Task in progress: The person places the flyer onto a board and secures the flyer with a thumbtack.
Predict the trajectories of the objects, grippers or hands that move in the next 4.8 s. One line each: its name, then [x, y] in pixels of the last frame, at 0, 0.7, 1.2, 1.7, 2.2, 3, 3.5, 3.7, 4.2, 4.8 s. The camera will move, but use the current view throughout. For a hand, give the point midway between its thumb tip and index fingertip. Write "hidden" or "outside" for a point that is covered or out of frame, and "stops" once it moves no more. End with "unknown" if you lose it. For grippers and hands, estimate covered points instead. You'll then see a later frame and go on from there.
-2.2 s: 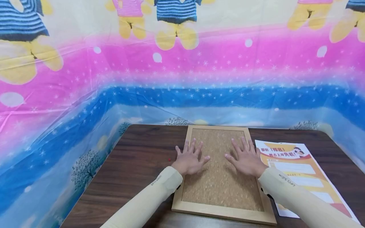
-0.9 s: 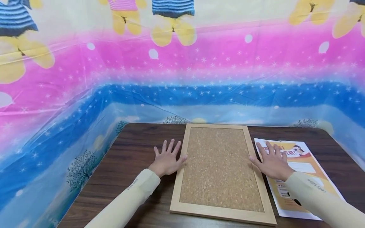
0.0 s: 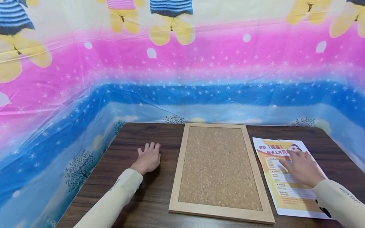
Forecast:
orange and white printed flyer: [293, 174] [293, 174] [293, 174] [294, 170] [295, 166] [285, 158] [260, 166] [253, 167] [238, 166] [236, 166]
left hand: [159, 148] [162, 155] [165, 155] [166, 156] [166, 156] [166, 156] [165, 156] [165, 156] [165, 155] [167, 154]
right hand: [275, 153] [301, 165] [302, 168] unknown

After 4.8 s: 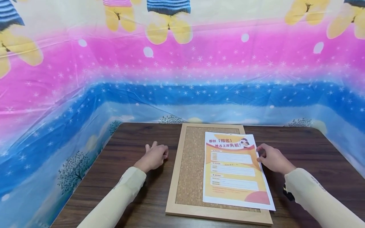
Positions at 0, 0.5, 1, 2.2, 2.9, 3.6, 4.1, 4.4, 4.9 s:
orange and white printed flyer: [234, 167] [224, 166] [221, 163] [217, 161] stops
small red thumbtack: [167, 156] [170, 152] [175, 151] [181, 156] [182, 160] [181, 162] [183, 163] [182, 157] [200, 132]
left hand: [164, 155] [168, 151] [171, 150] [176, 155] [178, 158] [178, 161] [179, 161] [180, 154] [198, 133]
right hand: [249, 154] [241, 151] [235, 147] [231, 146] stops

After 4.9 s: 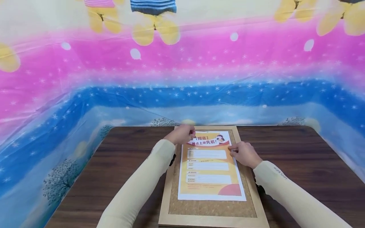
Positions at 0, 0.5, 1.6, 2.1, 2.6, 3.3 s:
small red thumbtack: [192, 134] [200, 128] [202, 131] stops
left hand: [189, 135] [198, 130] stops

